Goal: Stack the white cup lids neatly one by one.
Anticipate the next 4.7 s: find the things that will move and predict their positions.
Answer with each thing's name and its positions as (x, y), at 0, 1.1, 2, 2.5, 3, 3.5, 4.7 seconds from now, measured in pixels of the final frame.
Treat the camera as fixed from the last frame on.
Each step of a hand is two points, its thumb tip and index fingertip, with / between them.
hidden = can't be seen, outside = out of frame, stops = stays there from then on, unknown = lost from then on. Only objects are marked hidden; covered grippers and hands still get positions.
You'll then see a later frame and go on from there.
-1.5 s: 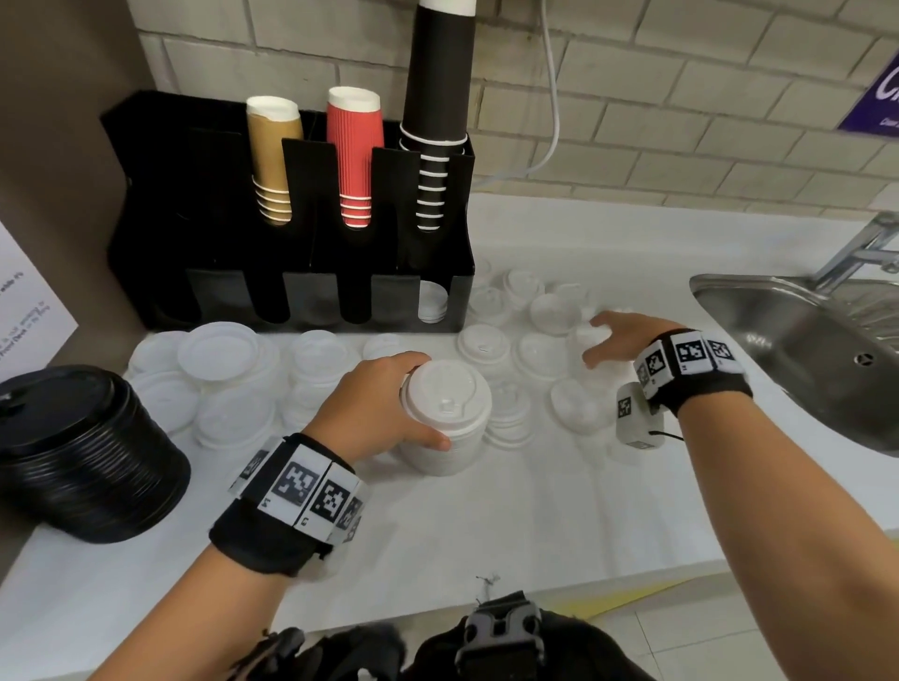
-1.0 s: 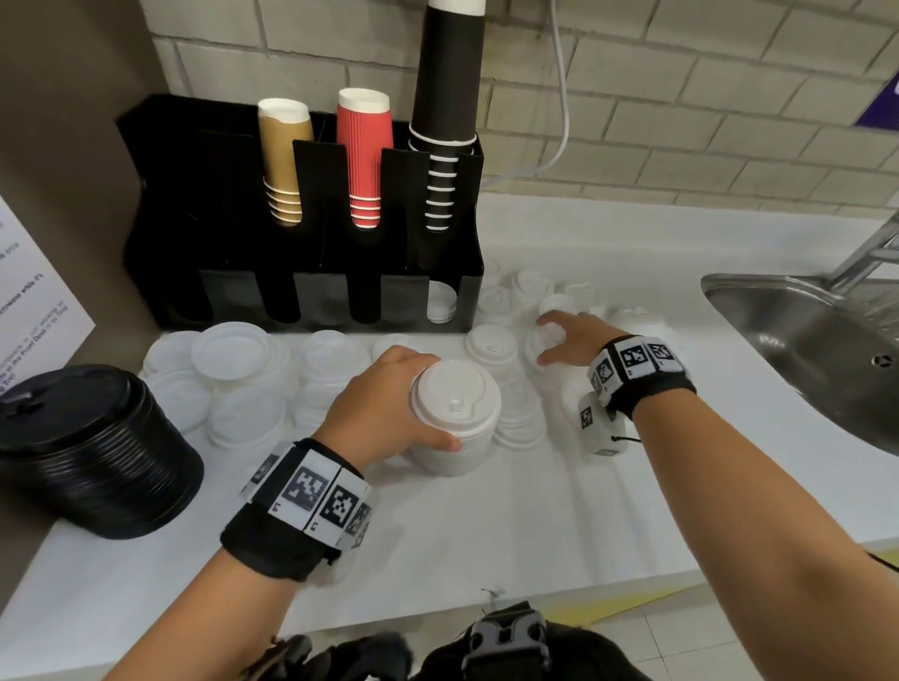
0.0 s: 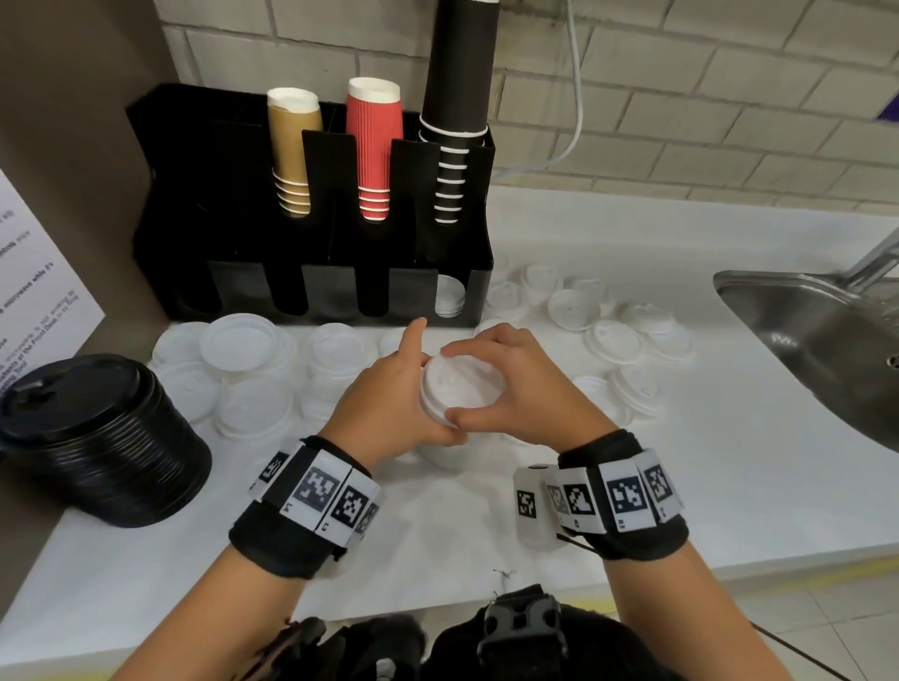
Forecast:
tall stack of white cup lids: (458, 418) (463, 402) (465, 401) (462, 414) (459, 414) (465, 400) (464, 398)
white cup lid: (614, 340) (609, 341) (513, 326) (474, 372) (465, 375) hidden hidden
left hand: (469, 440)/(426, 316) (468, 434)/(459, 357) (470, 436)/(459, 349) (471, 433)/(426, 298) (468, 434)/(439, 317) (468, 429)/(458, 353) (466, 431)/(460, 352)
right hand: (447, 417)/(440, 350) (598, 350)/(609, 330) (510, 352)/(514, 293) (463, 403)/(454, 341) (454, 413)/(441, 350) (522, 319)/(515, 304) (533, 294)/(542, 261)

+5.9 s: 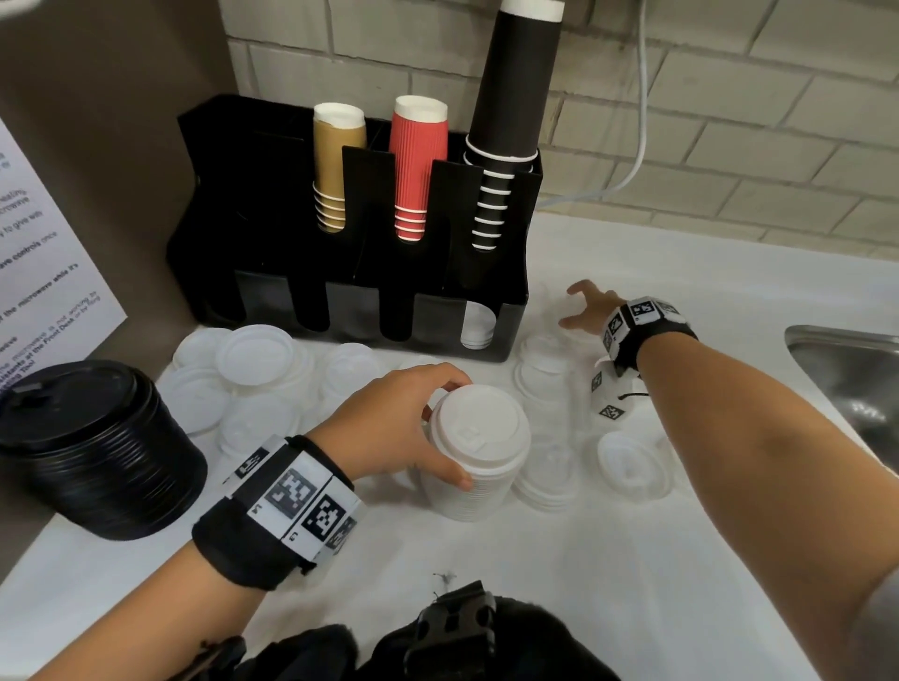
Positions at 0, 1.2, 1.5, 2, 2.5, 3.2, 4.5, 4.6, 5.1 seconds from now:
white cup lid: (570, 312) (478, 437) (478, 435) hidden hidden hidden hidden hidden hidden
white cup lid: (536, 299) (536, 299) (536, 299) (536, 299) (546, 281) (557, 259) (488, 416) (488, 418) hidden
left hand: (473, 489)/(475, 395) (477, 489)/(459, 349) (470, 490)/(470, 375) (474, 481)/(489, 392) (472, 479)/(487, 387) (474, 480)/(488, 390) (484, 477)/(481, 384) (485, 478)/(480, 388) (479, 479)/(491, 376)
right hand: (561, 322)/(574, 294) (463, 460)/(454, 400) (461, 468)/(455, 402) (560, 284)/(550, 280) (521, 306)/(536, 296) (552, 254)/(568, 255) (479, 450)/(478, 390) (472, 454)/(471, 392) (594, 380)/(601, 356)

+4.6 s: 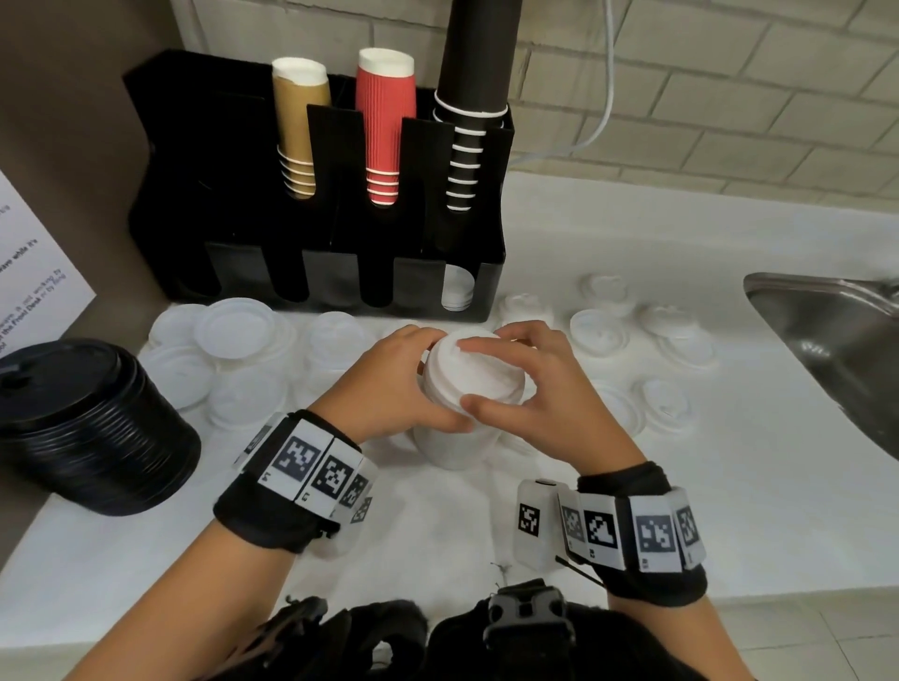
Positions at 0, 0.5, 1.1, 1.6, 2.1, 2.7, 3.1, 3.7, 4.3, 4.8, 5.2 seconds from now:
tall stack of white cup lids: (462, 414) (468, 398) (469, 399) (468, 400) (468, 398) (462, 414) (466, 411) (473, 399) (473, 397) (465, 409) (464, 411)
white cup lid: (688, 347) (688, 347) (688, 347) (690, 354) (544, 334) (478, 378) (484, 378) hidden hidden hidden hidden
white cup lid: (607, 291) (607, 291) (607, 291) (607, 291) (607, 291) (607, 291) (607, 291) (608, 284) (598, 238) (492, 346) (477, 365)
left hand: (475, 427)/(464, 345) (469, 429)/(474, 333) (469, 429)/(475, 335) (467, 429)/(474, 335) (472, 430)/(471, 333) (474, 431)/(441, 295) (477, 431)/(479, 335) (479, 433)/(475, 346) (475, 433)/(473, 344) (482, 430)/(472, 324) (487, 427)/(432, 291)
right hand: (461, 406)/(457, 347) (571, 331)/(577, 308) (666, 357)/(694, 360) (662, 360)/(690, 337) (533, 348)/(528, 315) (456, 400)/(447, 341) (452, 411)/(451, 348) (580, 295)/(606, 264) (592, 224)/(601, 217) (501, 360)/(493, 323) (467, 399)/(467, 346)

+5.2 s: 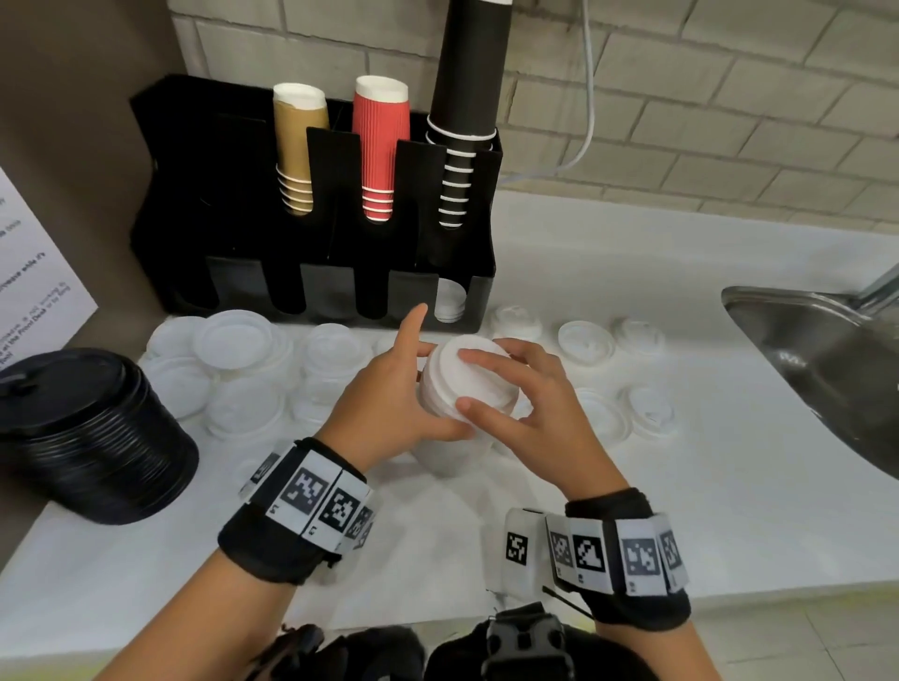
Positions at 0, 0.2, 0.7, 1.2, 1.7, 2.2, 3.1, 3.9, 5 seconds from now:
tall stack of white cup lids: (458, 417) (456, 422) (461, 422) (465, 417) (461, 417) (471, 409) outside outside hidden
left hand: (481, 432)/(427, 302) (479, 431)/(426, 304) (473, 436)/(426, 307) (450, 348)/(462, 351) (443, 355)/(433, 383) (468, 358)/(471, 391) (35, 113)/(195, 145) outside/(83, 90) outside/(123, 123)
right hand: (462, 405)/(461, 354) (458, 406)/(457, 356) (454, 403)/(451, 354) (486, 378)/(467, 361) (490, 374)/(494, 359) (500, 360)/(492, 350) (295, 217)/(285, 230) (282, 391)/(276, 378) (242, 426)/(204, 368)

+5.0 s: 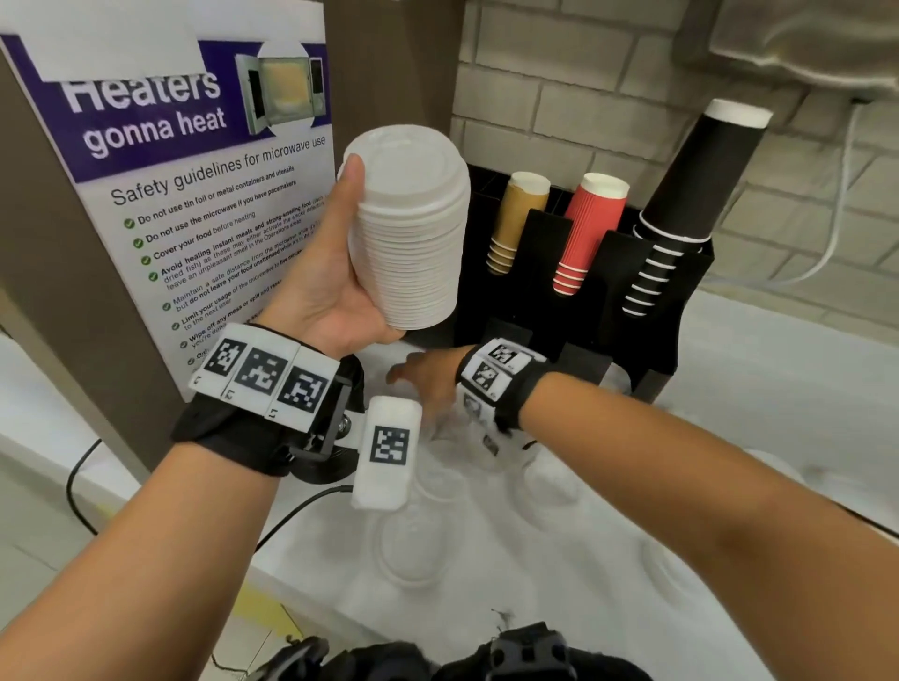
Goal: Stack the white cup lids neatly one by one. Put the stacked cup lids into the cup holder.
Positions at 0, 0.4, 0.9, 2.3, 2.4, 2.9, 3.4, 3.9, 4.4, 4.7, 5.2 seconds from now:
tall stack of white cup lids: (406, 226) (407, 240) (486, 266) (379, 357) (377, 355) (374, 346) stops
short stack of small white lids: (614, 385) (614, 385) (614, 385) (614, 385) (614, 385) (614, 385) (614, 382) (614, 378) (613, 375) (632, 287) (499, 350)
wide white cup lid: hidden (445, 406) (519, 421) (519, 421) (519, 421) (519, 421) (519, 421) (519, 421) (519, 421) (519, 421) hidden
left hand: (369, 165)/(440, 205) (375, 177)/(429, 218) (455, 205)/(506, 252) (420, 297)/(393, 321) (420, 296)/(393, 322) (411, 293)/(392, 320) (457, 275)/(468, 265) (474, 346)/(493, 350) (472, 351)/(490, 355) (496, 348)/(504, 333) (532, 354)/(512, 301)
right hand: (409, 438)/(392, 380) (444, 383)/(414, 383) (487, 356)/(494, 277) (382, 402)/(403, 361) (384, 397)/(400, 358) (371, 388)/(404, 316) (480, 320)/(492, 301) (608, 351)/(616, 335) (621, 370)/(624, 360) (657, 277)/(660, 251) (501, 390)/(512, 317)

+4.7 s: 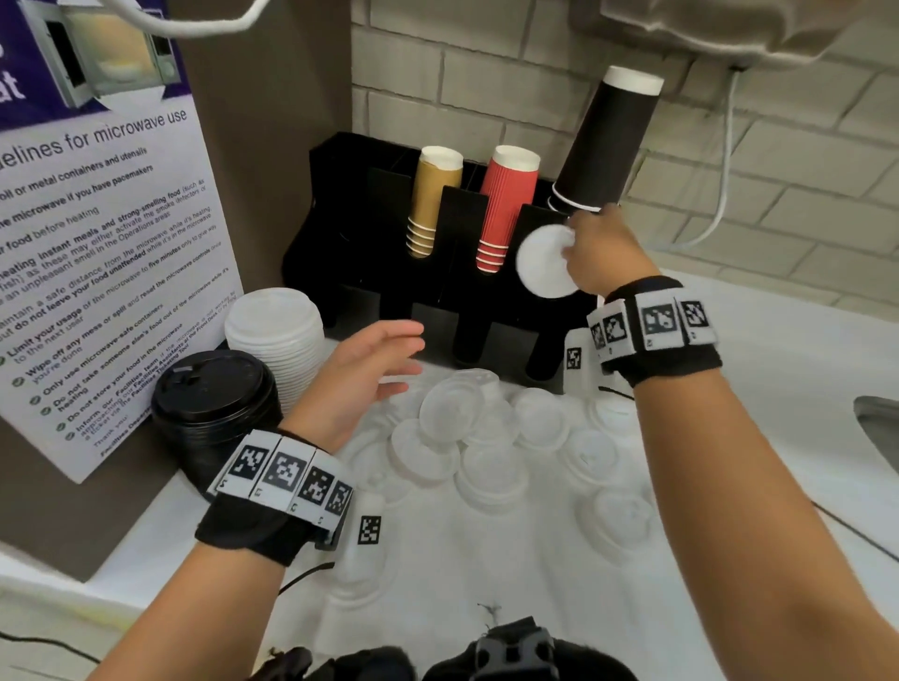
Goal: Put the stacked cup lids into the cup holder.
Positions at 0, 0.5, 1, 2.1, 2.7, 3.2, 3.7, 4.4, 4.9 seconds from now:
short stack of small white lids: (548, 261) (413, 345) (397, 366) (399, 373) (399, 371) (365, 350) (391, 375) (395, 359) (381, 351)
small white cup lid: hidden hidden hidden hidden hidden (415, 451) (434, 399) (425, 359) (417, 352)
left hand: (417, 337)/(425, 320) (450, 343)/(427, 288) (437, 351)/(435, 318) (411, 323)/(426, 320) (404, 316)/(426, 312) (387, 313)/(383, 303) (421, 346)/(429, 321) (410, 304)/(434, 313) (400, 295)/(428, 301)
right hand: (572, 249)/(572, 223) (424, 383)/(429, 304) (414, 396)/(417, 321) (405, 395)/(413, 320) (408, 387)/(411, 319) (394, 492)/(394, 491) (457, 393)/(438, 374) (403, 379)/(419, 314) (382, 374)/(407, 312)

